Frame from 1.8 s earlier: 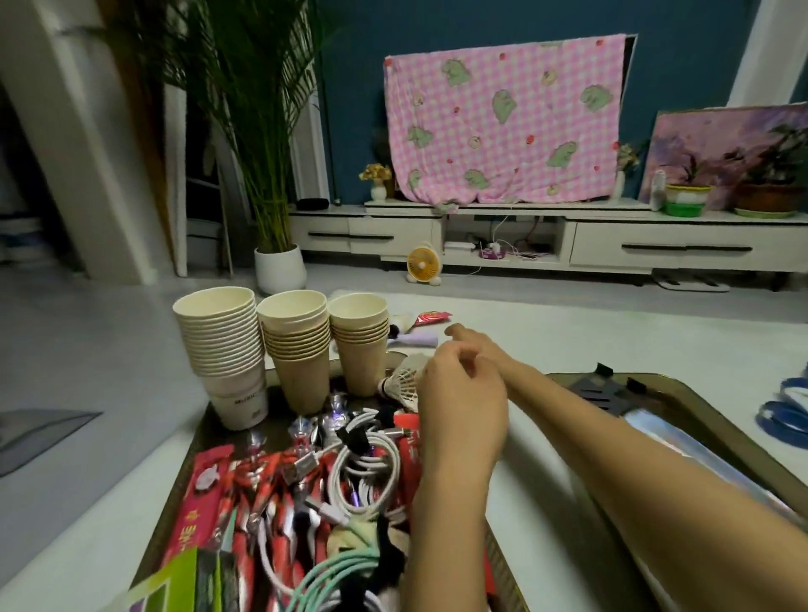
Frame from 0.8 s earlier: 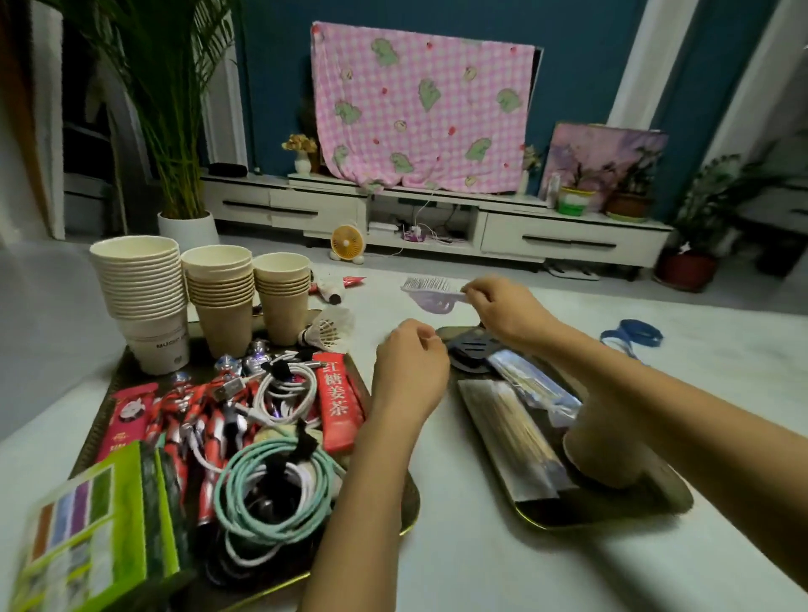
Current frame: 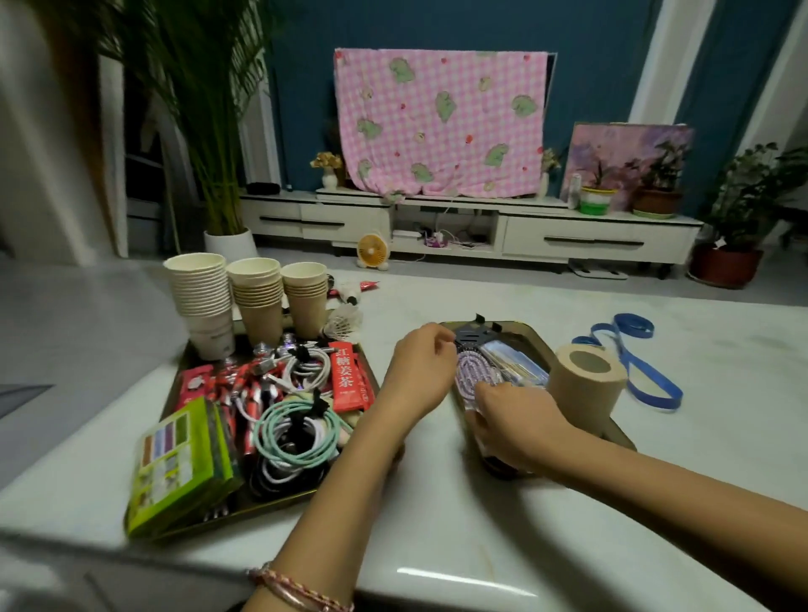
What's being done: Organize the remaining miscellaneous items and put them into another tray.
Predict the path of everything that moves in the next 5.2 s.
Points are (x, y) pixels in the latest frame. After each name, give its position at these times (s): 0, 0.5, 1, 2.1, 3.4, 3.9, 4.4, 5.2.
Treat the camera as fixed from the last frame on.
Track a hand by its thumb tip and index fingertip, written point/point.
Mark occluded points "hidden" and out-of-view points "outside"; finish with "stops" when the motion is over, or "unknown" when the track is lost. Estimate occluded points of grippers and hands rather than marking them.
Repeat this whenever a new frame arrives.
large tray of cups, cables and toys: (265, 416) (265, 416) (250, 411) (210, 397) stops
white tube with black cap: (348, 294) (348, 294) (348, 294) (335, 288) (517, 352) (493, 340) stops
blue and black action figure: hidden hidden hidden (291, 280) (291, 280) (291, 280) (290, 283) (399, 278)
left hand: (442, 341)/(450, 333) (84, 440)/(111, 411) (68, 449)/(103, 434) (333, 320)/(348, 309) (369, 322)/(384, 315) (310, 308)/(321, 299) (290, 311)/(300, 297) (347, 306)/(355, 298)
right hand: (464, 396)/(476, 395) (400, 399)/(394, 413) (343, 399)/(335, 417) (335, 302)/(343, 281) (511, 356)/(516, 362) (366, 307)/(362, 304) (294, 301)/(278, 286) (397, 251)/(396, 258)

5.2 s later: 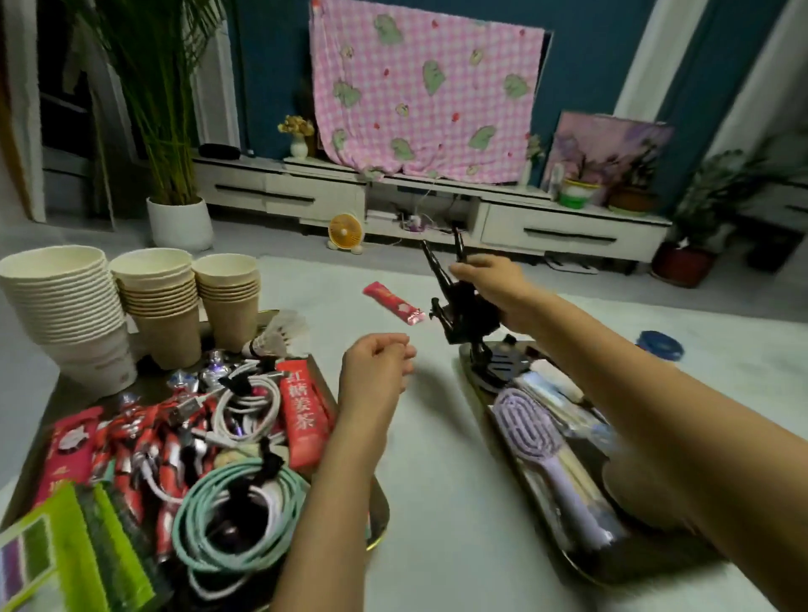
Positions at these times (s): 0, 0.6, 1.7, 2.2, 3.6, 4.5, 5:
small dark tray with gold rim: (587, 448) (587, 448) (587, 448) (587, 448) (587, 448) (587, 448) (556, 441)
blue and black action figure: (465, 307) (577, 367) (483, 383) (232, 424) (254, 433) stops
red sachet: (393, 303) (393, 303) (393, 303) (393, 303) (385, 305) (591, 372) (689, 491)
left hand: (398, 345)/(413, 337) (522, 424)/(528, 399) (411, 380)/(432, 357) (113, 392)/(149, 350) (396, 360)/(416, 351) (526, 429)/(532, 413) outside/(552, 445)
right hand: (451, 266)/(446, 273) (572, 373)/(568, 362) (455, 326)/(464, 350) (225, 371)/(261, 363) (400, 320)/(396, 317) (583, 387)/(578, 403) (679, 411)/(630, 400)

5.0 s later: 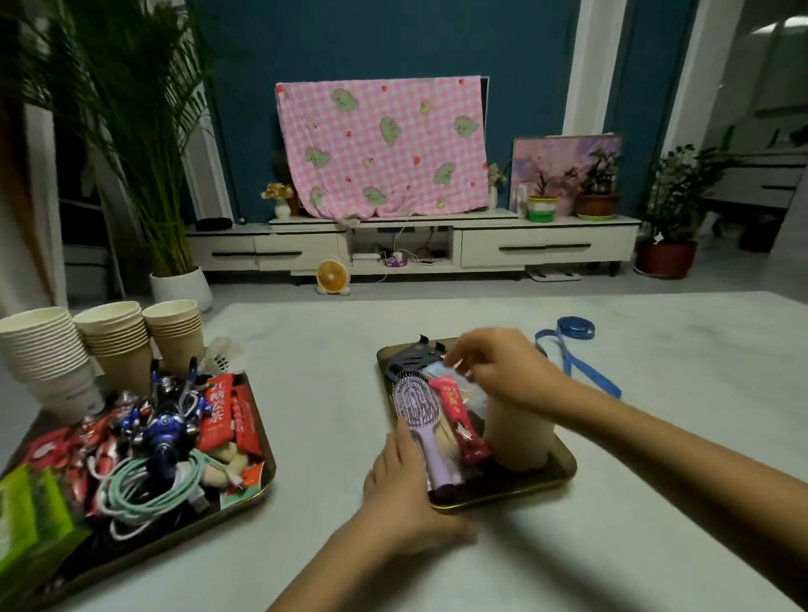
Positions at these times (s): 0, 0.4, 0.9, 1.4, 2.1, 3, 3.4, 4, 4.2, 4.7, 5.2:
small dark tray with gold rim: (470, 423) (467, 425) (451, 401) stops
long blue strap: (572, 353) (572, 353) (586, 360) (602, 376) (570, 511) (578, 381) (613, 453) (665, 450) (491, 508) (636, 464) (631, 460)
left hand: (480, 525)/(409, 408) (477, 507)/(408, 409) (502, 437)/(509, 408) (633, 444)/(655, 465) (518, 426)/(532, 470) (329, 384)/(334, 415) (348, 382)/(369, 388) (418, 409)/(447, 421) (415, 401)/(441, 398) (420, 411)/(448, 433) (394, 431)/(421, 456)
right hand: (472, 358)/(440, 357) (582, 384)/(579, 374) (594, 351)/(599, 363) (649, 326)/(636, 336) (493, 361)/(479, 360) (637, 350)/(636, 349) (585, 364)/(606, 361) (427, 416)/(424, 432) (417, 401)/(401, 436) (425, 437)/(442, 462) (418, 469)/(409, 451)

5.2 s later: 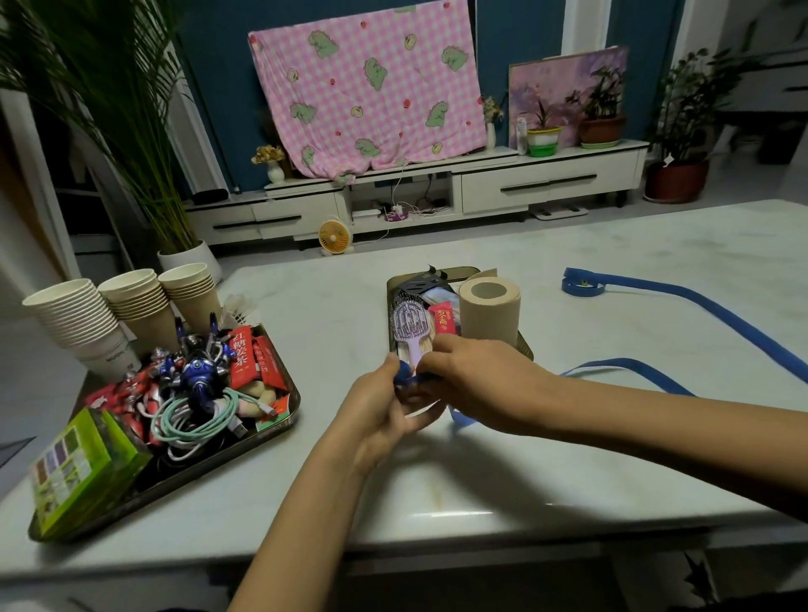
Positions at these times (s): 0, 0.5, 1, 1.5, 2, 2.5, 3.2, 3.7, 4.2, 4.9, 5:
long blue strap: (625, 365) (630, 364) (629, 364) (631, 363) (637, 363) (799, 318) outside outside outside outside (797, 354)
left hand: (399, 351)/(424, 369) (411, 351)/(433, 364) (413, 336)/(432, 352) (434, 368)/(460, 394) (437, 346)/(458, 363) (493, 429)/(501, 453) (582, 304)/(599, 325) (597, 360)/(595, 369) (594, 390)/(621, 397) (558, 368)/(578, 376) (565, 375)/(579, 391)
right hand: (422, 377)/(414, 366) (409, 391)/(404, 389) (414, 382)/(420, 368) (418, 386)/(404, 362) (430, 358)/(438, 346) (495, 430)/(452, 402) (572, 314)/(556, 315) (578, 361)/(558, 354) (583, 389)/(559, 389) (544, 373)/(545, 363) (547, 387)/(540, 373)

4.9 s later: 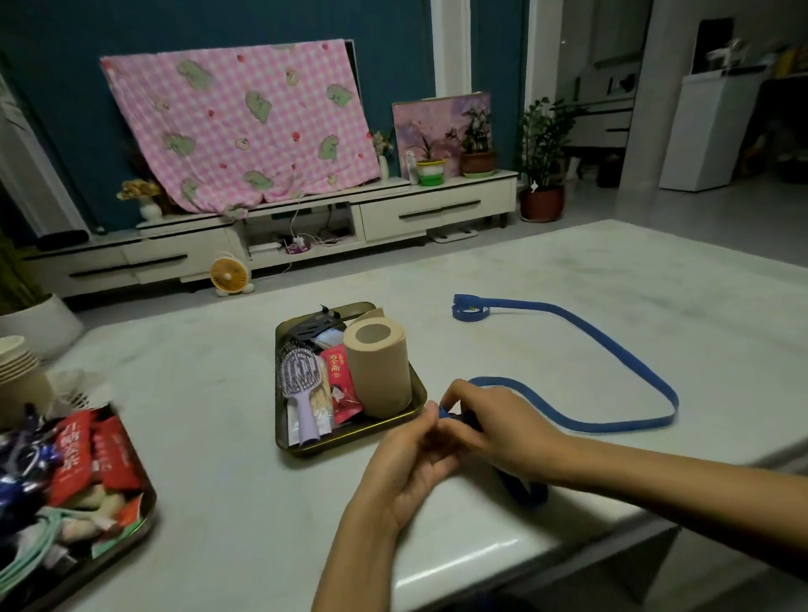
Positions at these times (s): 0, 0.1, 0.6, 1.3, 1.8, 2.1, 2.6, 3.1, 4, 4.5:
long blue strap: (638, 368) (630, 367) (618, 366) (619, 368) (626, 376) (618, 374) (620, 373) (626, 376) (639, 379) (643, 381)
left hand: (444, 406)/(464, 412) (451, 413)/(467, 427) (447, 404)/(466, 426) (462, 438)/(473, 432) (458, 427)/(468, 433) (463, 445)/(471, 430) (451, 429)/(458, 416) (457, 444)/(459, 426) (460, 452)/(459, 429) (451, 423)/(461, 420)
right hand: (431, 415)/(433, 402) (435, 429)/(429, 414) (433, 438)/(442, 414) (448, 450)/(427, 436) (431, 435)/(444, 404) (440, 467)/(430, 444) (440, 451)/(451, 432) (436, 462)/(432, 432) (440, 462)/(429, 441) (442, 438)/(456, 410)

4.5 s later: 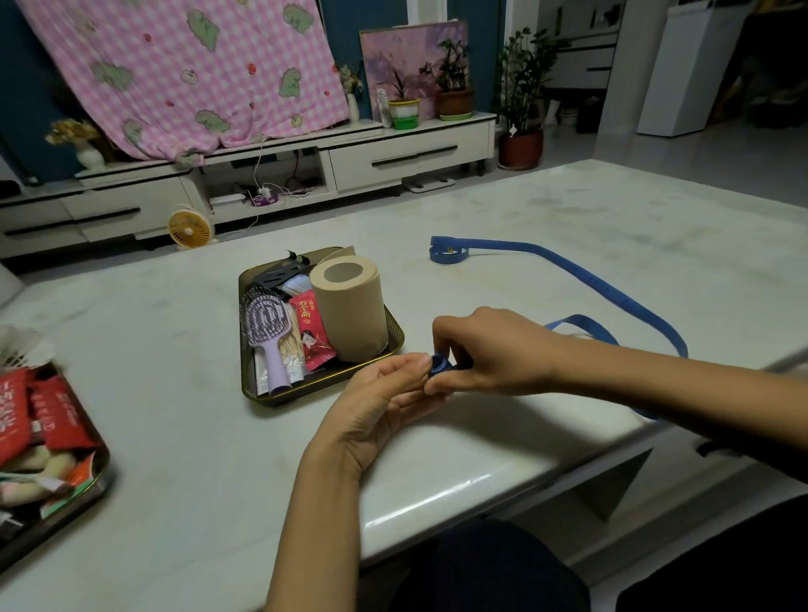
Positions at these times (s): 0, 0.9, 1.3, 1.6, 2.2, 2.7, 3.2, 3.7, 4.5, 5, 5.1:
long blue strap: (634, 308) (630, 307) (630, 308) (627, 314) (598, 303) (595, 301) (600, 307) (600, 300) (593, 299) (599, 296) (602, 298)
left hand: (432, 362)/(442, 360) (438, 365)/(441, 362) (444, 397)/(443, 368) (441, 395)/(444, 364) (446, 363)/(455, 356) (439, 374)/(446, 366) (447, 381)/(446, 363) (440, 358)/(445, 351) (440, 391)/(450, 368) (430, 356)/(436, 349) (429, 352)/(436, 348)
right hand: (423, 378)/(437, 350) (431, 386)/(433, 367) (429, 408)/(404, 379) (433, 397)/(406, 383) (421, 370)/(432, 347) (419, 389)/(419, 352) (432, 399)/(422, 382) (425, 386)/(438, 351) (434, 393)/(412, 389) (408, 370)/(415, 350) (414, 363)/(413, 345)

